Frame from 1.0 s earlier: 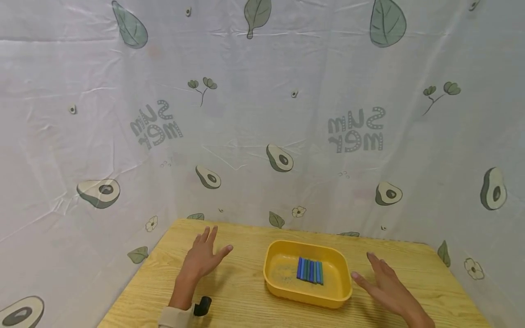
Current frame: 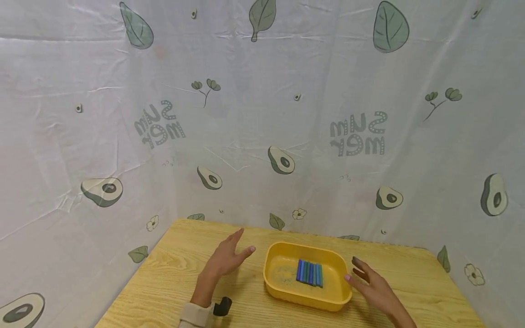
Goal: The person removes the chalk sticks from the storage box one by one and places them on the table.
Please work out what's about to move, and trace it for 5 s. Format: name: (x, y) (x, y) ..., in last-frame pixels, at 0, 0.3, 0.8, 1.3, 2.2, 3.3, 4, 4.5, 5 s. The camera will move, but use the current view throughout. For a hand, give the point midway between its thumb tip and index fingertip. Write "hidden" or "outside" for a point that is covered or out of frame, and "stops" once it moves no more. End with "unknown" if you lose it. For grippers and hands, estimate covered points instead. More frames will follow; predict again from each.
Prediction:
left hand: (253, 239) (259, 238) (269, 235) (284, 241) (303, 250) (306, 267) (304, 268) (300, 268) (302, 261)

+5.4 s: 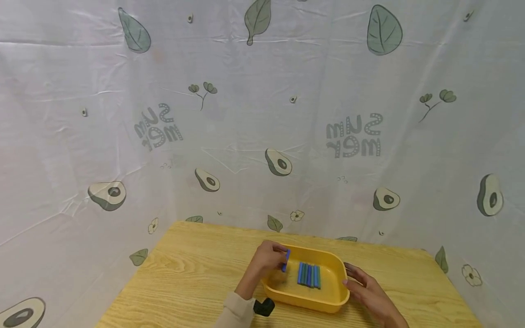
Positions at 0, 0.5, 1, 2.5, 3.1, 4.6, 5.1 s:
dark blue chalk stick: (286, 261) (274, 257) (263, 257) (231, 265) (235, 271) (255, 276) (255, 276)
left hand: (293, 256) (282, 253) (271, 252) (237, 260) (240, 265) (242, 266) (245, 262)

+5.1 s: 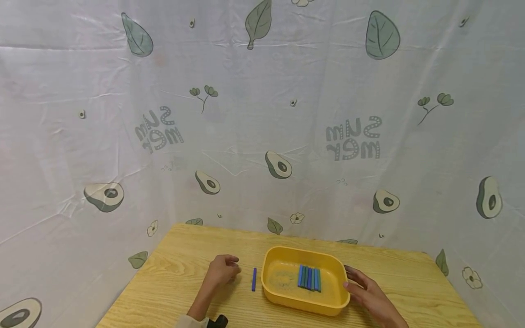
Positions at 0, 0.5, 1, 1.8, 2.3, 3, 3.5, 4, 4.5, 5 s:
left hand: (245, 264) (253, 260) (272, 252) (298, 252) (306, 256) (307, 267) (308, 273) (304, 274) (305, 270) (300, 263)

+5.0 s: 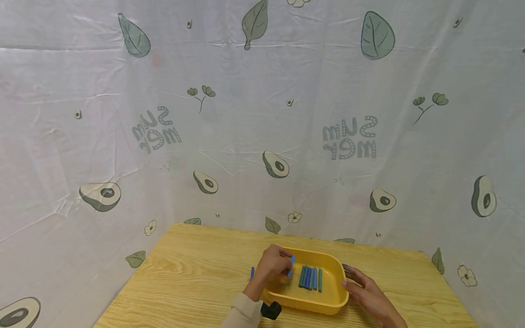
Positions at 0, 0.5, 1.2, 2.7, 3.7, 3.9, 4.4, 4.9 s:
light blue chalk stick: (291, 267) (283, 261) (266, 257) (248, 270) (248, 276) stops
left hand: (297, 262) (289, 255) (273, 252) (253, 265) (252, 269) (252, 268) (253, 262) (262, 255)

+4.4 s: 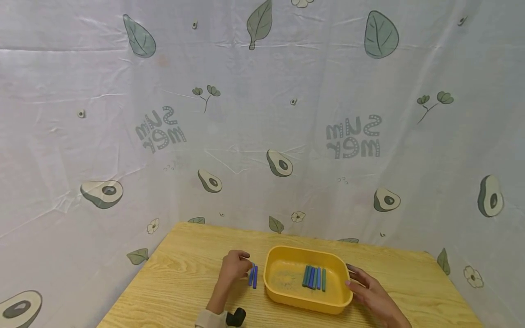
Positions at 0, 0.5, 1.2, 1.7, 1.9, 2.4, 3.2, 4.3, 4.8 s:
left hand: (257, 260) (266, 254) (280, 251) (293, 249) (296, 249) (303, 251) (313, 260) (313, 270) (311, 274)

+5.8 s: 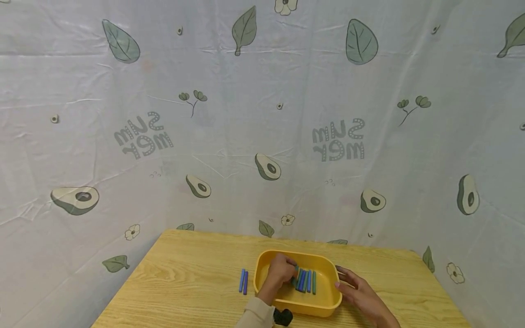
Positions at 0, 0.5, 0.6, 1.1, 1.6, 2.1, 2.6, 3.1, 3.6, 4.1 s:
teal green chalk stick: (294, 278) (293, 275) (293, 274) (290, 270) (283, 267) (274, 264) (261, 263) (250, 264) (243, 268) (240, 274)
left hand: (302, 271) (303, 268) (302, 267) (298, 264) (290, 259) (281, 257) (268, 255) (257, 258) (249, 263) (246, 268)

